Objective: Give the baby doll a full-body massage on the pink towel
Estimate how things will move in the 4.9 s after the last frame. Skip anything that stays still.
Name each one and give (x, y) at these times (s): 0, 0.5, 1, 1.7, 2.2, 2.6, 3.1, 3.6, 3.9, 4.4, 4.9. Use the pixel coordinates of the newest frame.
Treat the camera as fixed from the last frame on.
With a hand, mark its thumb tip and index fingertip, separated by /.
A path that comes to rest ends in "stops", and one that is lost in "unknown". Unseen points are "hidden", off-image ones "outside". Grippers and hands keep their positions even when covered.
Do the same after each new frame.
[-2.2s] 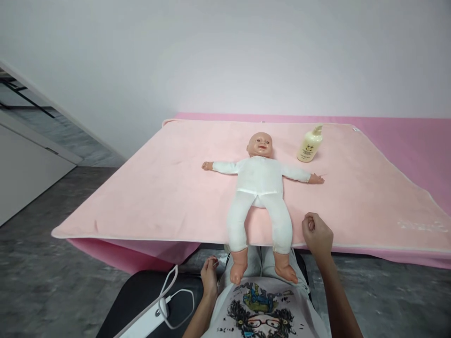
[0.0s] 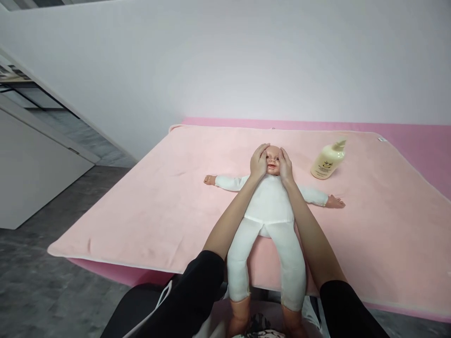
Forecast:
left hand: (265, 151)/(271, 145) (264, 151)/(270, 146) (276, 174)/(265, 147) (260, 154)/(265, 149) (260, 153)/(262, 145) (266, 154)/(266, 145) (270, 168)/(266, 147) (273, 170)/(267, 147) (267, 168)/(266, 151) (268, 168)/(267, 151) (264, 166)/(264, 154)
right hand: (280, 151)/(279, 147) (279, 151)/(279, 146) (272, 169)/(281, 147) (278, 150)/(278, 145) (283, 152)/(280, 150) (281, 153)/(280, 148) (274, 170)/(279, 149) (273, 170)/(277, 150) (278, 170)/(276, 152) stops

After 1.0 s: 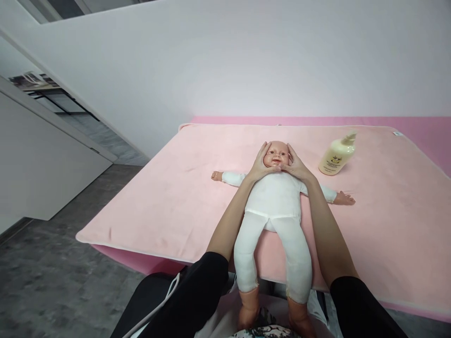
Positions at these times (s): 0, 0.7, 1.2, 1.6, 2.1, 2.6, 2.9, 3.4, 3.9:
left hand: (282, 169)/(271, 142) (266, 149)/(271, 145) (266, 148)/(268, 140) (272, 149)/(272, 140) (276, 163)/(272, 142) (279, 165)/(273, 143) (273, 163)/(272, 146) (274, 164)/(273, 147) (270, 162)/(270, 149)
right hand: (278, 165)/(288, 143) (284, 145)/(284, 140) (289, 148)/(286, 145) (287, 149)/(287, 144) (280, 165)/(285, 144) (279, 166)/(284, 146) (285, 165)/(282, 147) stops

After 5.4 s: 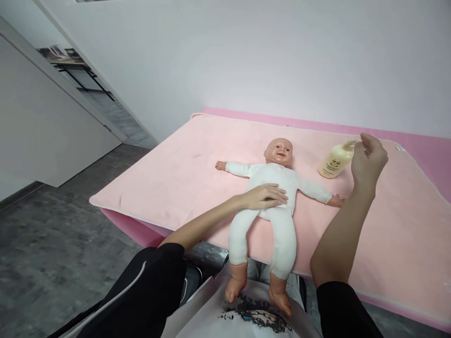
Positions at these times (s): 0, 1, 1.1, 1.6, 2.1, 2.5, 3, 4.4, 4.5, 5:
left hand: (282, 203)/(291, 205) (253, 183)/(258, 169) (254, 185)/(258, 172) (273, 199)/(280, 187) (251, 181)/(259, 176) (272, 202)/(280, 203) (258, 180)/(263, 169) (261, 180)/(261, 169) (260, 179)/(262, 170) (253, 178)/(258, 178)
right hand: (359, 144)/(359, 133) (266, 197)/(261, 183) (269, 191)/(266, 177) (295, 183)/(306, 172) (261, 199)/(257, 187) (279, 183)/(282, 171) (264, 201)/(255, 194) (268, 200)/(259, 193) (269, 198)/(262, 187) (300, 187)/(297, 182)

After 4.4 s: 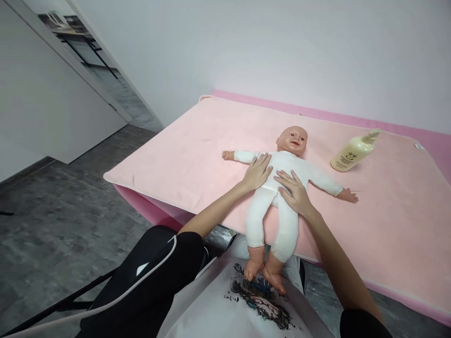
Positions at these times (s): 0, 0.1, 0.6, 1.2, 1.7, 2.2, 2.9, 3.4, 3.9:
left hand: (271, 167)/(272, 156) (271, 167)/(272, 158) (264, 165)/(269, 165) (270, 168)/(276, 161) (256, 159)/(254, 149) (238, 149)/(234, 158) (239, 157)/(237, 147) (256, 151)/(256, 147) (260, 153)/(258, 147)
right hand: (279, 187)/(270, 179) (280, 185)/(273, 174) (311, 177)/(308, 172) (293, 176)/(291, 167) (318, 174)/(324, 174) (340, 177)/(341, 184) (333, 181)/(334, 191) (352, 186)/(348, 174) (348, 168)/(338, 158)

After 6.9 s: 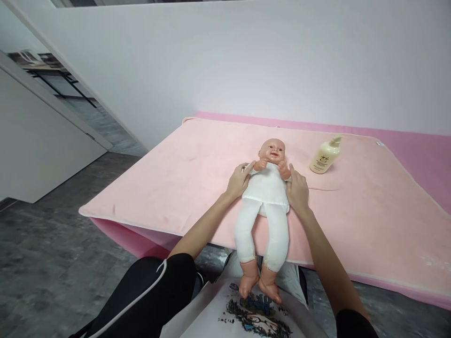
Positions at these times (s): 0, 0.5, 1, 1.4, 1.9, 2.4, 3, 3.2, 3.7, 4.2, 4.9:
left hand: (250, 174)/(253, 163) (247, 171)/(245, 157) (237, 164)/(223, 154) (243, 167)/(236, 154) (230, 166)/(225, 161) (208, 165)/(195, 160) (244, 170)/(241, 180) (239, 168)/(239, 177) (249, 162)/(246, 151) (247, 165)/(244, 158) (251, 166)/(252, 174)
right hand: (290, 182)/(289, 167) (294, 179)/(297, 168) (305, 175)/(310, 170) (294, 178)/(298, 168) (316, 181)/(320, 177) (342, 184)/(349, 179) (299, 182)/(296, 183) (304, 177)/(308, 177) (302, 178)/(319, 171) (300, 178)/(307, 173) (294, 176)/(295, 163)

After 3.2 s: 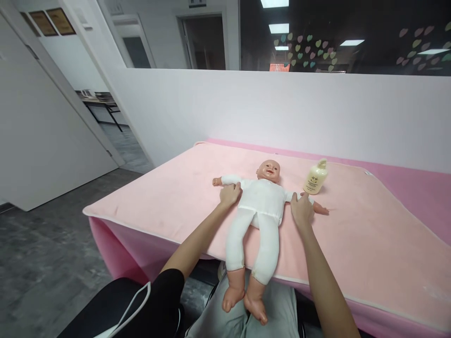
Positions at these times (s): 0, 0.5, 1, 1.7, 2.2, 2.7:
left hand: (239, 183)/(238, 193) (247, 177)/(246, 168) (246, 179)/(244, 174) (249, 181)/(250, 190) (249, 182)/(249, 190) (245, 182)/(241, 169)
right hand: (297, 193)/(302, 195) (296, 195)/(312, 190) (294, 194)/(301, 191) (289, 193)/(290, 182) (287, 193)/(284, 189) (288, 193)/(295, 189)

